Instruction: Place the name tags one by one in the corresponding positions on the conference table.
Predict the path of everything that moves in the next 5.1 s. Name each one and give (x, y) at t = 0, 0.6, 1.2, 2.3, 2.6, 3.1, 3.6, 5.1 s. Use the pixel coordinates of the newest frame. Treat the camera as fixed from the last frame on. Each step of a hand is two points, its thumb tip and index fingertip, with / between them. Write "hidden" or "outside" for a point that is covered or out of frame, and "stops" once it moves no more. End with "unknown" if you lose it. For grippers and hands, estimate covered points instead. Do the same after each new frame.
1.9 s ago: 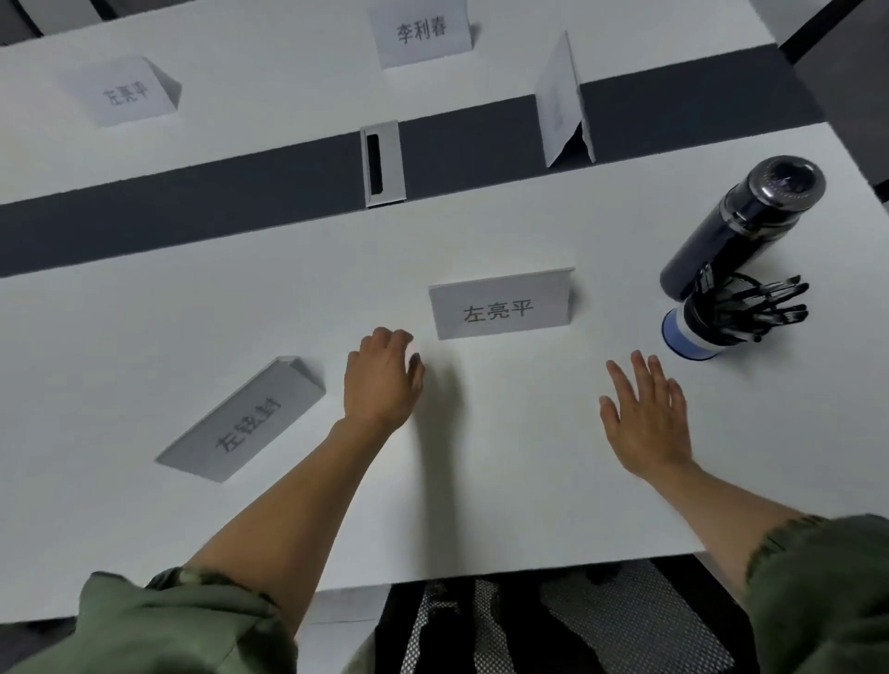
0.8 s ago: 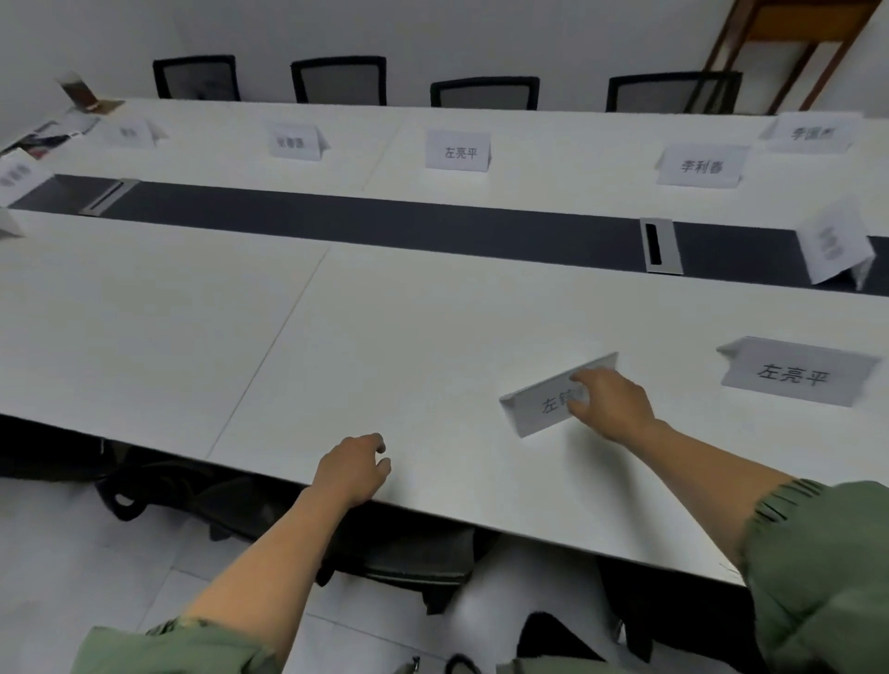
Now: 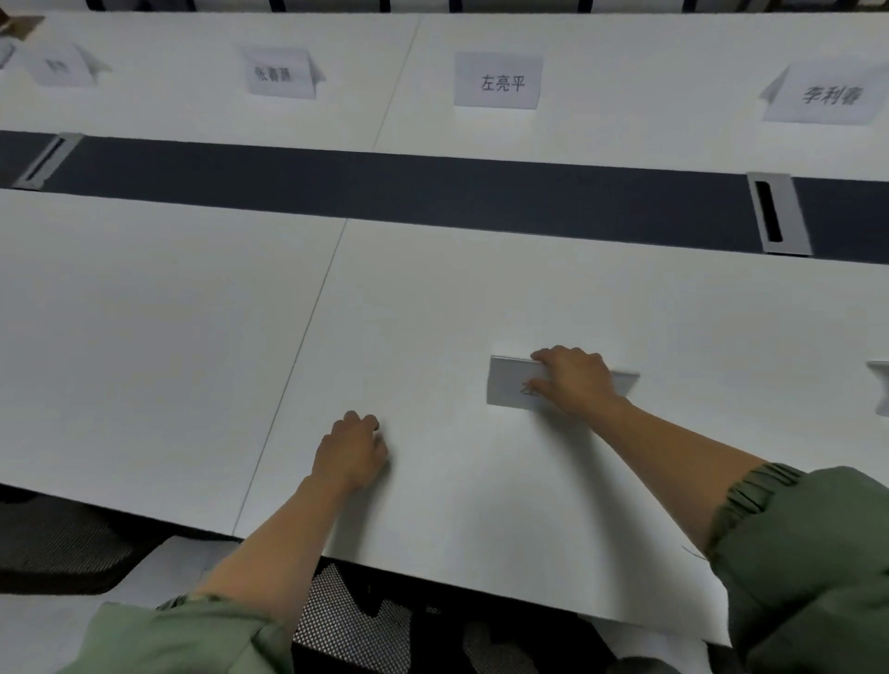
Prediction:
white name tag 左铉封: (558, 384) (503, 369) (474, 329) (464, 323) stops
left hand: (380, 438)/(372, 426) (359, 394)/(345, 368) (359, 395)/(345, 369) (687, 643)/(690, 600) outside unknown
right hand: (527, 379)/(534, 356) (505, 369)/(515, 341) (477, 323)/(486, 298) outside outside unknown

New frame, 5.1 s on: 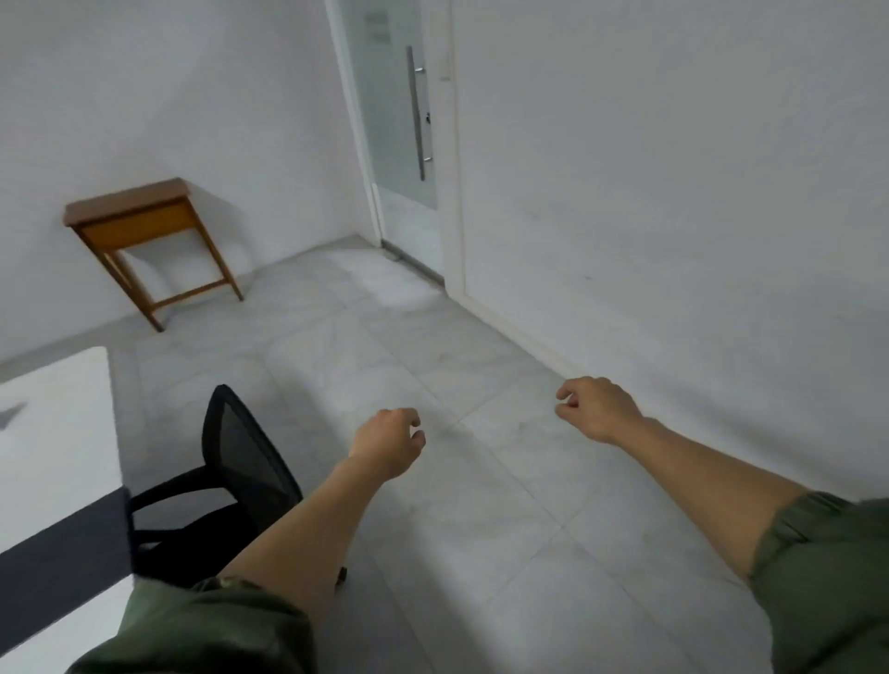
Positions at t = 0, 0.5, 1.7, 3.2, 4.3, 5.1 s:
white name tag 李国杰: outside outside outside outside outside (238, 282)
left hand: (421, 431)/(416, 423) (315, 340)/(310, 342) (125, 295)/(119, 303) outside outside (229, 245)/(237, 264)
right hand: (557, 409)/(559, 399) (402, 306)/(404, 305) (171, 253)/(170, 256) outside outside (212, 291)/(202, 292)

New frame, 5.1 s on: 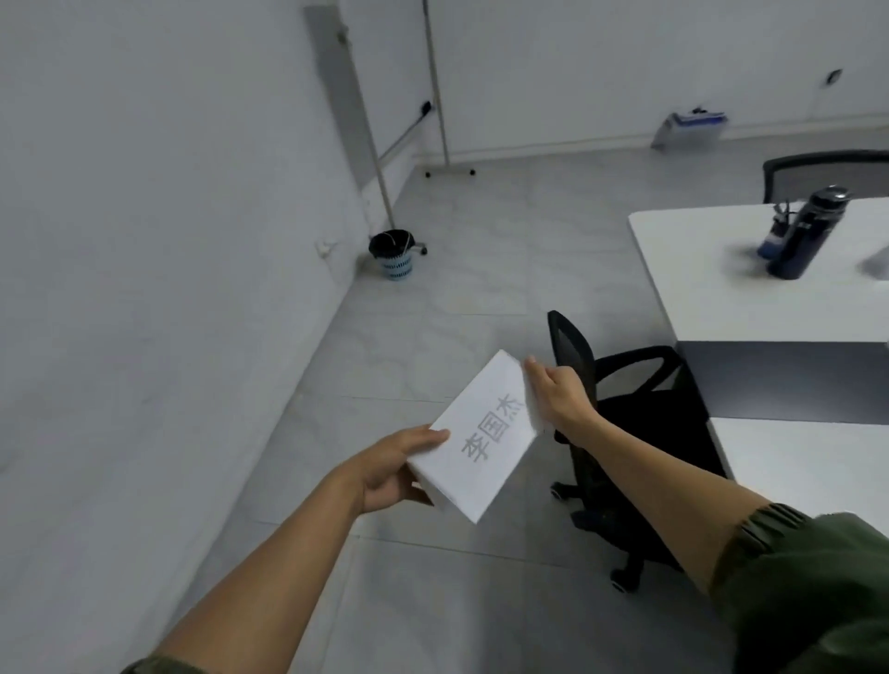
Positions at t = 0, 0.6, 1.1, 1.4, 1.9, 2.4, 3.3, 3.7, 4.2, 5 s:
white name tag 李国杰: (481, 435) (395, 283) (371, 216) (396, 167) (477, 120) (535, 89) (696, 50) (774, 33) (881, 21) outside
left hand: (452, 442)/(461, 442) (378, 276)/(396, 299) (363, 217)/(369, 237) (390, 168)/(394, 185) (472, 119)/(473, 136) (532, 89)/(533, 100) (693, 51)/(693, 62) (772, 34)/(772, 45) (879, 22)/(877, 33) outside
right hand: (526, 361)/(540, 400) (426, 243)/(434, 270) (436, 211)/(444, 223) (464, 175)/(473, 182) (534, 134)/(544, 138) (582, 108)/(593, 112) (744, 73)/(755, 80) (820, 60)/(833, 67) outside outside

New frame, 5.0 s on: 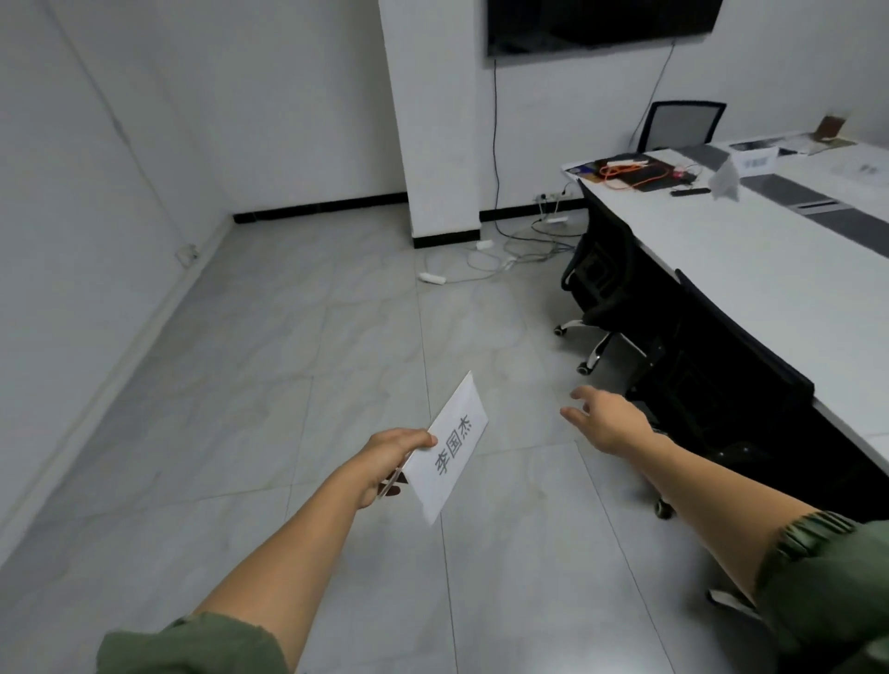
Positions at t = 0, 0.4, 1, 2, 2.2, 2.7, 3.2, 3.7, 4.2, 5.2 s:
white name tag 李国杰: (446, 446) (486, 325) (547, 240) (756, 239) (791, 252) (864, 286) outside outside outside outside
left hand: (435, 444)/(434, 447) (478, 316)/(475, 326) (543, 226)/(540, 241) (754, 224)/(749, 232) (788, 236)/(784, 243) (862, 269)/(864, 273) outside (828, 262)/(820, 265) (789, 274)/(783, 273) (789, 274)/(783, 273)
right hand: (562, 408)/(574, 397) (573, 318)/(584, 316) (625, 238)/(632, 247) (846, 290)/(861, 306) (865, 317)/(881, 331) outside (886, 345)/outside outside outside outside

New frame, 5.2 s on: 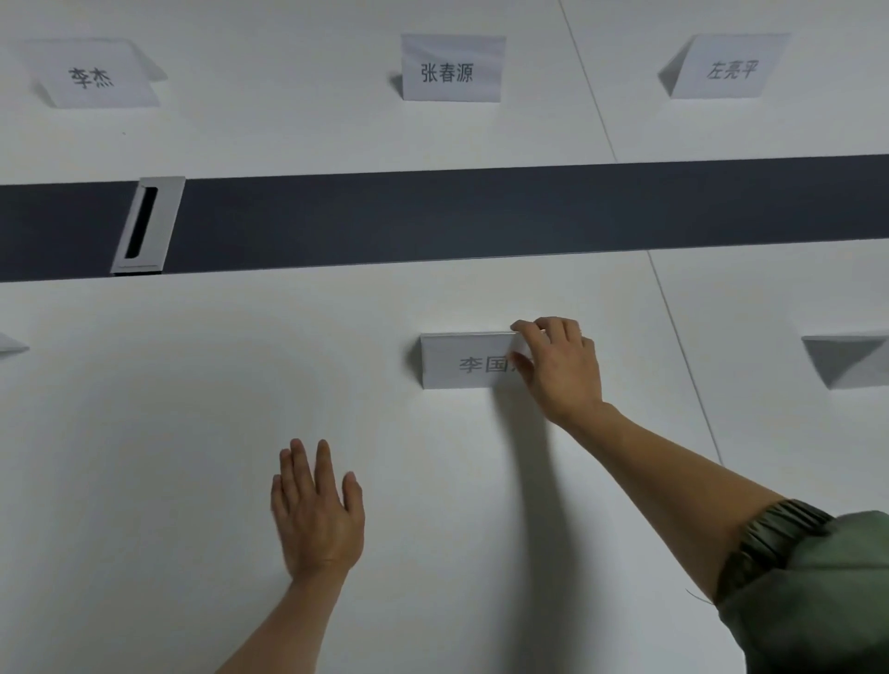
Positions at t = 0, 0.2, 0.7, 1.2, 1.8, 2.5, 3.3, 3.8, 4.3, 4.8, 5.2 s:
white name tag 李国杰: (490, 360) (489, 356) (501, 344) stops
white name tag 左铉封: (10, 345) (10, 345) (10, 345) (10, 345) (10, 345) (10, 345) (3, 344) (18, 414) outside stops
left hand: (347, 478)/(320, 453) (347, 476)/(320, 452) (298, 553)/(291, 526) outside outside outside outside outside outside outside outside
right hand: (518, 359)/(522, 333) (513, 357)/(519, 321) (435, 438)/(429, 414) outside/(91, 642) outside (54, 478)/(96, 438) (83, 461)/(133, 422) (77, 459)/(135, 420) (78, 461)/(131, 421) (70, 462)/(129, 421) (66, 463)/(121, 425)

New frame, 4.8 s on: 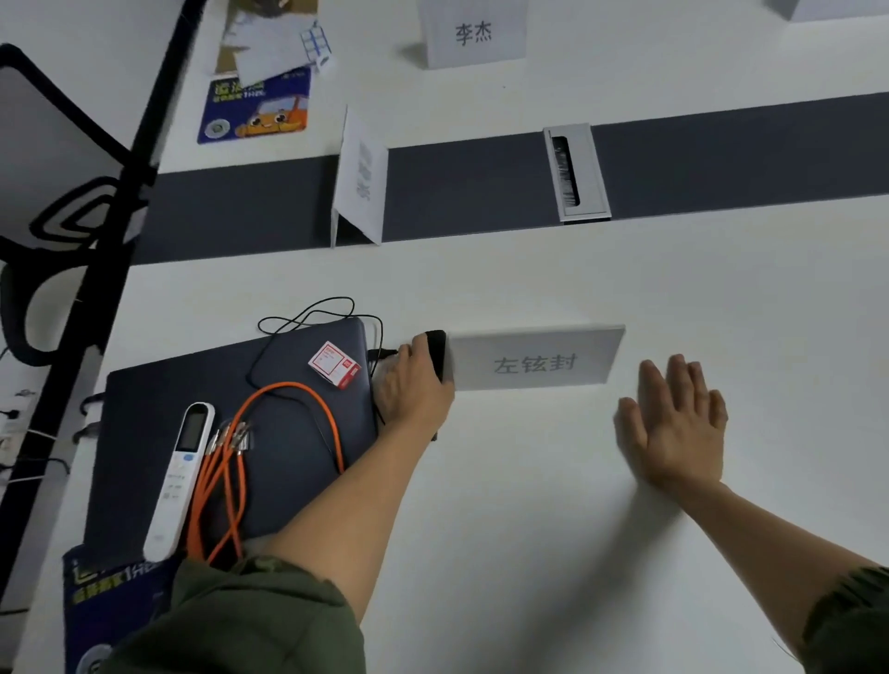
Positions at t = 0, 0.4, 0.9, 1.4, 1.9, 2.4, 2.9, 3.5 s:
white name tag 左铉封: (535, 359) (535, 359) (535, 359) (535, 359) (530, 346) (520, 334) stops
black remote control: (432, 378) (429, 393) (372, 383) (313, 421) (308, 426) stops
left hand: (444, 370)/(425, 343) (451, 395)/(422, 375) (366, 391)/(370, 369) (310, 402)/(307, 370) (497, 337)/(516, 309) (492, 325)/(510, 298) (470, 397)/(470, 367) outside
right hand: (633, 400)/(653, 364) (630, 401)/(650, 367) (633, 405)/(650, 371) (630, 405)/(649, 371) (625, 402)/(646, 365) (631, 402)/(650, 366) (630, 399)/(650, 364) outside

